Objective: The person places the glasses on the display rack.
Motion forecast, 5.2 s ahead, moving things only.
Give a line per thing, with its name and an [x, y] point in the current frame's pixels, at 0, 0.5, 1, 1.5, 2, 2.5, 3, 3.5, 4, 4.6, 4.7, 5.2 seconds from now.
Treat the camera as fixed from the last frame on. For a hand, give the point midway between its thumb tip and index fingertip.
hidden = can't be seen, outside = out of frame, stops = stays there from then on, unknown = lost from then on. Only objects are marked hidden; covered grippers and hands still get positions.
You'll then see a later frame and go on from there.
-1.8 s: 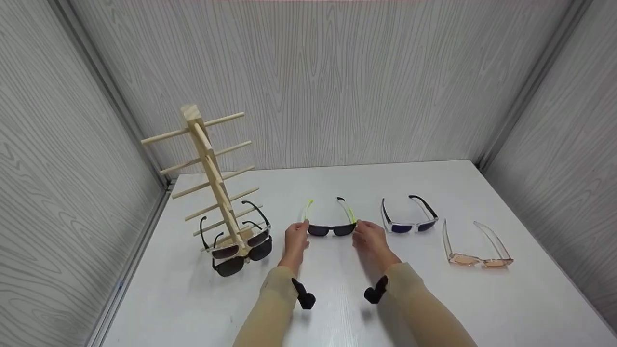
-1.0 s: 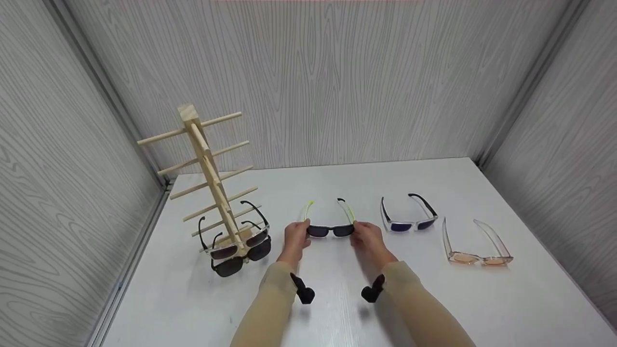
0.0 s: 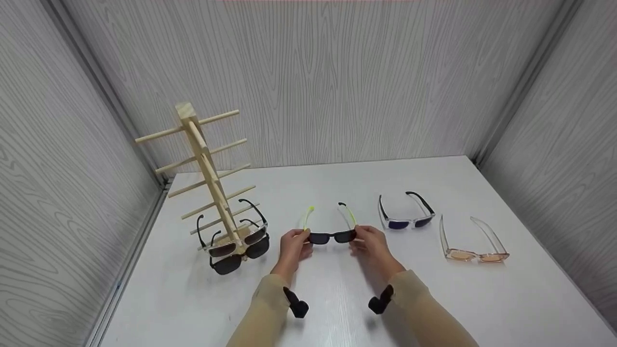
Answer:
black sunglasses with neon yellow arms: [332, 235] [333, 241] [333, 246] [336, 252] [337, 256] [337, 256] [337, 255] [334, 254] [325, 251] [311, 244] [307, 244] [294, 242]
left hand: [305, 226] [304, 230] [303, 236] [305, 241] [305, 245] [303, 244] [303, 245] [299, 246] [289, 244] [274, 241] [270, 241] [254, 239]
right hand: [352, 223] [353, 227] [354, 233] [356, 237] [357, 239] [357, 239] [357, 237] [354, 234] [345, 228] [330, 220] [327, 219] [312, 216]

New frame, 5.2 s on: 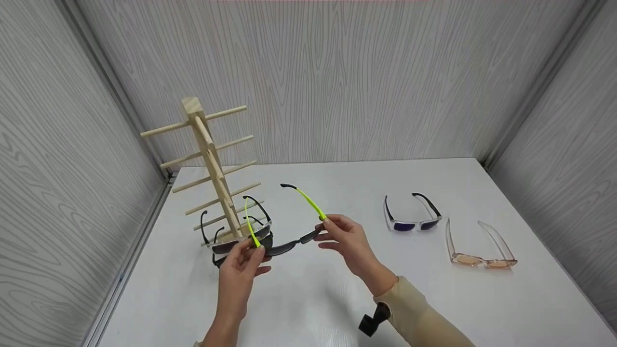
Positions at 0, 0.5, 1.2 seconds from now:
black sunglasses with neon yellow arms: [298, 242] [285, 238] [261, 229]
left hand: [258, 238] [245, 238] [220, 229]
right hand: [317, 216] [305, 213] [282, 201]

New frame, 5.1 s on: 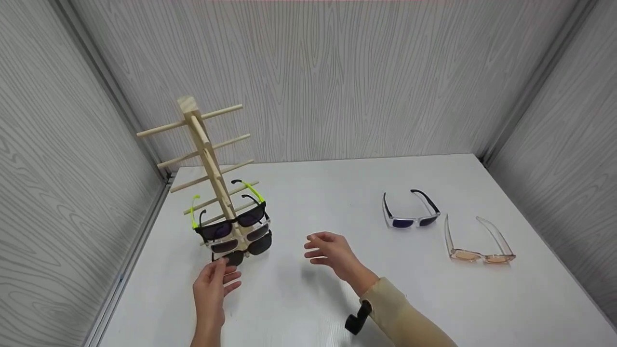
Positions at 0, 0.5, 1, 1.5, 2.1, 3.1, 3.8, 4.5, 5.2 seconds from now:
left hand: [222, 252] [240, 261] [253, 265] [258, 268] [283, 260] [333, 251] [357, 245] [375, 236] [380, 223]
right hand: [304, 234] [318, 244] [329, 246] [337, 248] [358, 247] [387, 250] [412, 246] [428, 234] [436, 217]

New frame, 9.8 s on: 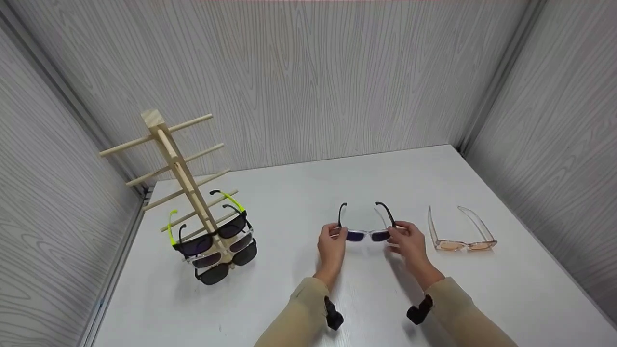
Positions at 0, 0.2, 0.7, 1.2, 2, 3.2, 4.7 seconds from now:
clear-framed sunglasses with blue lenses and black arms: [367, 234] [364, 236] [357, 237] [352, 237] [343, 238] [318, 232] [280, 230]
left hand: [338, 221] [334, 223] [327, 224] [318, 226] [304, 230] [275, 229] [231, 236]
right hand: [387, 220] [384, 222] [378, 222] [372, 221] [363, 217] [342, 208] [303, 199]

